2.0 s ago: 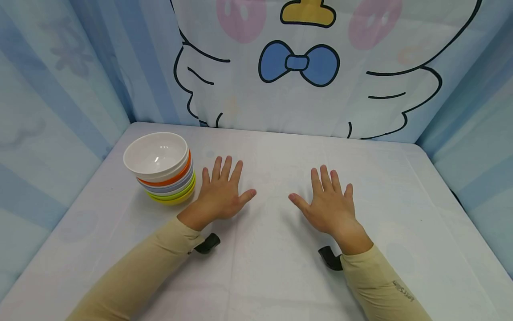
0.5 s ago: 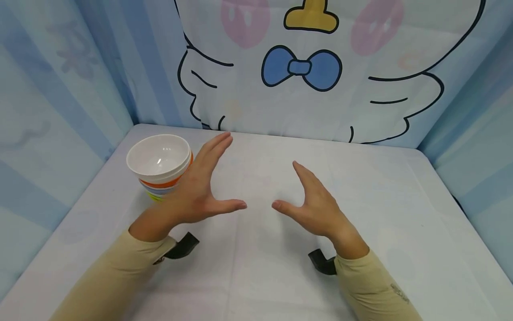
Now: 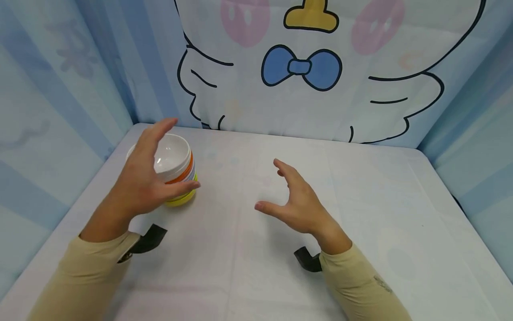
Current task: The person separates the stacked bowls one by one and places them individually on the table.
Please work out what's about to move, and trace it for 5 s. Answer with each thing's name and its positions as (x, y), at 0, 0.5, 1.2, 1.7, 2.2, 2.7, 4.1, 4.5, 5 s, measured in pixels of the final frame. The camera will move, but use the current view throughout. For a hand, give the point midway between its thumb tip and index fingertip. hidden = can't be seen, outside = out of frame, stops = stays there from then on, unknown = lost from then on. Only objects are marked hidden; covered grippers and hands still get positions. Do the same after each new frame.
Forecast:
white bowl: (168, 156) (168, 156) (168, 156) (157, 156) (164, 159) (166, 160) (166, 158) (169, 148) (198, 128)
white bowl: (172, 176) (172, 176) (172, 176) (163, 178) (168, 182) (164, 183) hidden (162, 162) (162, 162)
stack of blue, green and yellow bowls: (181, 195) (181, 195) (181, 195) (169, 193) (172, 197) (176, 198) (173, 195) (177, 196) (179, 196)
left hand: (192, 152) (155, 149) (154, 157) (167, 165) (174, 167) stops
right hand: (266, 181) (246, 174) unknown

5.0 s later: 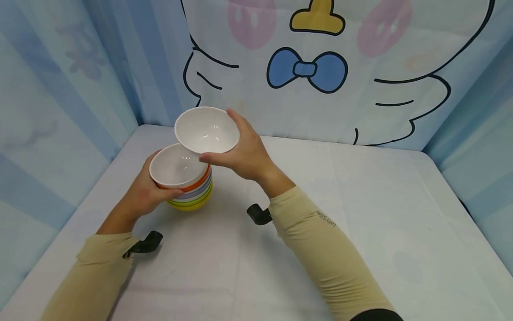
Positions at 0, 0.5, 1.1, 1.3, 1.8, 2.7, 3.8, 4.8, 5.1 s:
white bowl: (207, 131) (243, 131) (261, 139) (264, 141) (266, 146) (259, 148) (257, 146) stops
right hand: (217, 132) (250, 132) (268, 140) (271, 143) (272, 147) (267, 149) (267, 144) (208, 152) (192, 159)

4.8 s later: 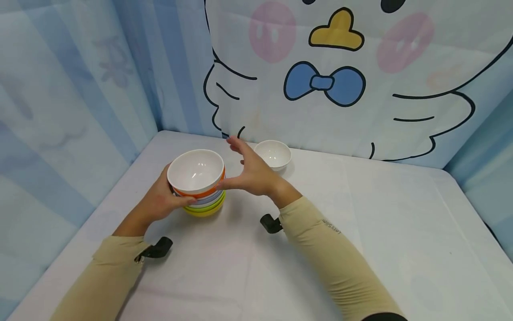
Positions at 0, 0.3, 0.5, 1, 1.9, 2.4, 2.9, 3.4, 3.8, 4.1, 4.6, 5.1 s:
white bowl: (196, 171) (196, 171) (195, 172) (194, 172) (198, 165) (209, 158) (216, 154) (217, 154) (219, 154) (232, 150) (256, 146) (269, 146)
right hand: (224, 160) (209, 166) (207, 168) (204, 168) (207, 161) (218, 154) (226, 152) (226, 151) (229, 152) (241, 150) (263, 147) (276, 147)

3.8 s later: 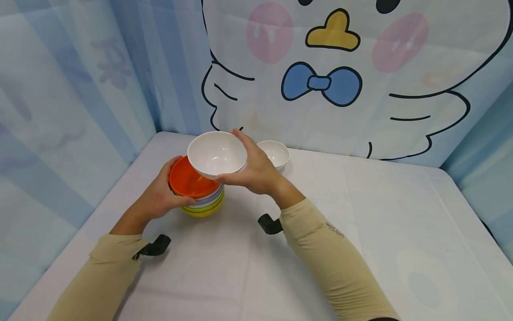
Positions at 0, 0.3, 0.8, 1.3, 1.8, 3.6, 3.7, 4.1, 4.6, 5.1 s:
white bowl: (217, 154) (230, 150) (254, 146) (267, 146) (295, 150) (310, 160) stops
right hand: (227, 152) (239, 150) (261, 147) (274, 147) (300, 151) (318, 161) (317, 161) (317, 161) (317, 161) (319, 149)

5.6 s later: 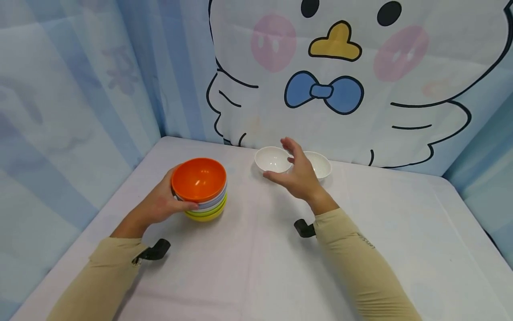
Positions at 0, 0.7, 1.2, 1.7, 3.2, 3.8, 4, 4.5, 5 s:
orange bowl: (199, 180) (199, 180) (198, 179) (199, 179) (266, 175) (271, 189) stops
right hand: (274, 156) (215, 176) (206, 176) (207, 176) (271, 174) (277, 187) stops

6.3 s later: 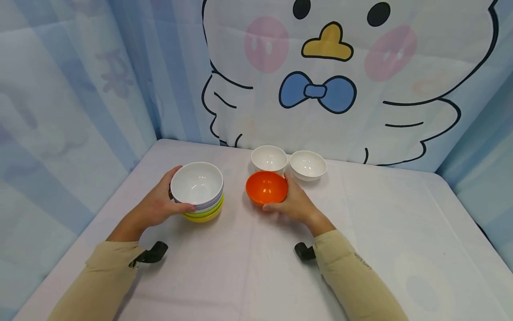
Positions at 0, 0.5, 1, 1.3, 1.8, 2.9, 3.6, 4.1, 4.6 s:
white bowl: (196, 184) (196, 184) (196, 184) (196, 183) (195, 183) (201, 175) (234, 167) (274, 169) (301, 175)
stack of blue, green and yellow bowls: (202, 210) (202, 211) (202, 212) (202, 214) (201, 215) (199, 206) (198, 194) hidden hidden
right hand: (273, 185) (251, 177) (213, 178) (204, 180) (201, 182) (209, 174) (239, 167) (278, 169) (304, 174)

